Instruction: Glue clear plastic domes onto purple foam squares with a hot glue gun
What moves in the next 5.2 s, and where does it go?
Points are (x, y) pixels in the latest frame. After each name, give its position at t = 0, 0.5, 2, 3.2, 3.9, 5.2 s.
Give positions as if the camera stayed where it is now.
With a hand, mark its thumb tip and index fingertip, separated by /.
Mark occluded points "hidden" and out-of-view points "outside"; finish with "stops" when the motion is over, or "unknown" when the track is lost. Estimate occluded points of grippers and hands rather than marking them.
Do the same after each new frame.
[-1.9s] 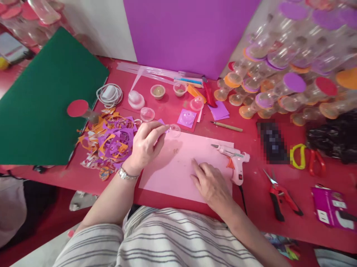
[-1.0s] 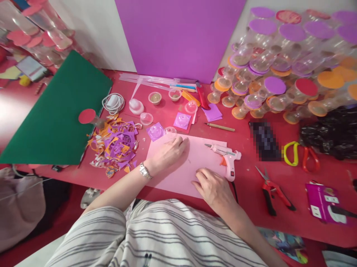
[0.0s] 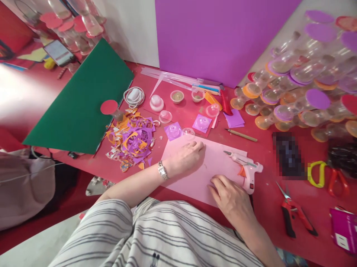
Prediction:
purple foam square with clear dome: (173, 131) (173, 131) (173, 131) (173, 131) (176, 131) (185, 144)
left hand: (198, 154)/(200, 153) (180, 146)/(180, 149) (177, 163)/(174, 168) (154, 177)/(154, 180) (174, 136)/(175, 125) (178, 145)/(178, 132)
right hand: (212, 182)/(211, 186) (217, 182)/(213, 185) (182, 170)/(173, 167) (191, 179)/(185, 180) (254, 172)/(255, 161) (281, 173)/(279, 164)

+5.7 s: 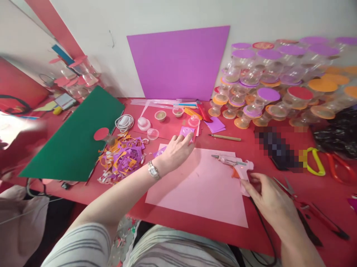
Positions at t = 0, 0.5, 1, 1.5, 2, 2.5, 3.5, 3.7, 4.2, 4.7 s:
pink hot glue gun: (239, 167) (241, 165) (254, 162) (256, 145) (265, 144) (251, 149) (243, 152) (257, 147) (265, 145) (262, 146)
purple foam square with clear dome: (162, 149) (162, 149) (162, 149) (161, 156) (178, 154) (190, 164) stops
clear plastic dome: (177, 138) (172, 128) (171, 134) stops
left hand: (184, 149)/(188, 148) (167, 126)/(165, 131) (162, 132)/(167, 128) (167, 153)/(165, 144) (181, 162)/(179, 154) (192, 175)/(191, 158) (190, 173)/(185, 156) (185, 159)/(186, 151) (217, 130)/(215, 126) (217, 127)/(216, 126)
right hand: (241, 181)/(248, 178) (244, 178)/(247, 177) (253, 174)/(257, 172) (254, 158)/(248, 155) (256, 157)/(251, 150) (242, 162)/(240, 155) (234, 164)/(232, 164) (244, 155)/(242, 154) (251, 152)/(248, 151) (248, 152)/(246, 152)

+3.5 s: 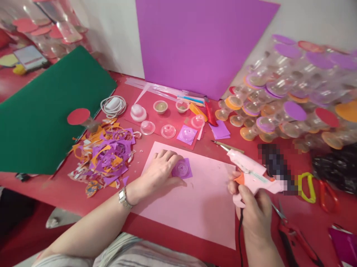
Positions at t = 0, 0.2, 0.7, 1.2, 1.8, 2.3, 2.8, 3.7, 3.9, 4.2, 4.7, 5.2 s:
pink hot glue gun: (252, 174) (268, 170) (276, 169) (273, 169) (271, 168) (273, 172) (245, 175) (229, 174) (227, 175) (224, 175) (214, 179) (193, 176)
left hand: (184, 182)/(182, 161) (181, 166)/(184, 156) (221, 136)/(220, 131) (221, 133)/(220, 131) (219, 132)/(221, 132) (198, 147)/(201, 139) (187, 188)/(188, 164) (192, 178)/(187, 150) (200, 193)/(201, 158) (201, 194)/(203, 163) (200, 194)/(196, 182) (199, 189)/(190, 182)
right hand: (238, 183)/(234, 182) (251, 175)/(247, 172) (258, 174)/(253, 170) (256, 173)/(251, 170) (253, 173)/(251, 169) (254, 177)/(251, 174) (234, 186)/(231, 178) (223, 188)/(220, 181) (218, 189)/(217, 182) (216, 189)/(214, 182) (210, 188)/(211, 177) (201, 196)/(202, 178)

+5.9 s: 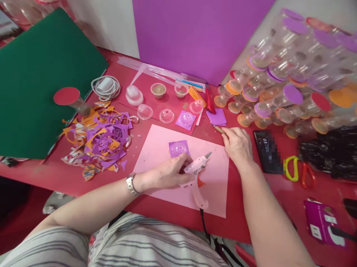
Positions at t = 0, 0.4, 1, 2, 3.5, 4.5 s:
wooden-handled craft knife: (220, 130) (230, 158) (219, 169) (214, 170) stops
left hand: (194, 178)/(191, 170) (194, 181)/(195, 168) (186, 189)/(201, 170) (187, 182)/(193, 180) (189, 181)/(195, 177) (185, 183)/(194, 176)
right hand: (224, 135)/(220, 131) (233, 162)/(227, 157) (226, 174)/(218, 166) (223, 180)/(212, 168) (222, 176)/(213, 167) (219, 179)/(213, 170)

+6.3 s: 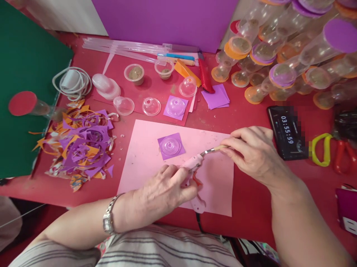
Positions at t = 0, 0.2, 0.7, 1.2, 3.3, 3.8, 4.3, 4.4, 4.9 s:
wooden-handled craft knife: (218, 148) (218, 149) (215, 151) (214, 150) (219, 159) (219, 160) (219, 160) (220, 159) (220, 188)
right hand: (220, 147)/(220, 148) (219, 148)/(219, 148) (217, 148)/(218, 149) (215, 148)/(216, 148) (220, 158)/(223, 162) (220, 159)/(223, 162) (220, 160)/(224, 163) (222, 160)/(225, 163) (198, 190)/(204, 183)

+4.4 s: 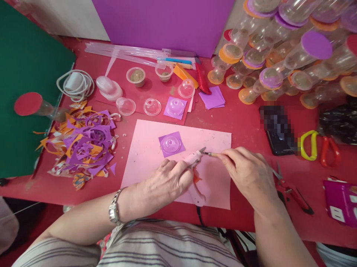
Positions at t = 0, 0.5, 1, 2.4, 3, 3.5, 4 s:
pink hot glue gun: (191, 165) (192, 168) (197, 162) (204, 168) stops
wooden-handled craft knife: (218, 155) (218, 181) (221, 195) (254, 176) (229, 150) (222, 147) (220, 152)
left hand: (180, 179)/(192, 175) (180, 178)/(190, 176) (192, 200)/(182, 181) (191, 182)/(207, 175) (190, 184)/(207, 179) (189, 183)/(197, 180) (191, 186)/(195, 186)
right hand: (220, 155)/(223, 159) (199, 183)/(203, 178) (196, 187)/(205, 181) (251, 180)/(238, 169) (240, 154)/(230, 148) (235, 147)/(222, 146) (236, 158)/(221, 150)

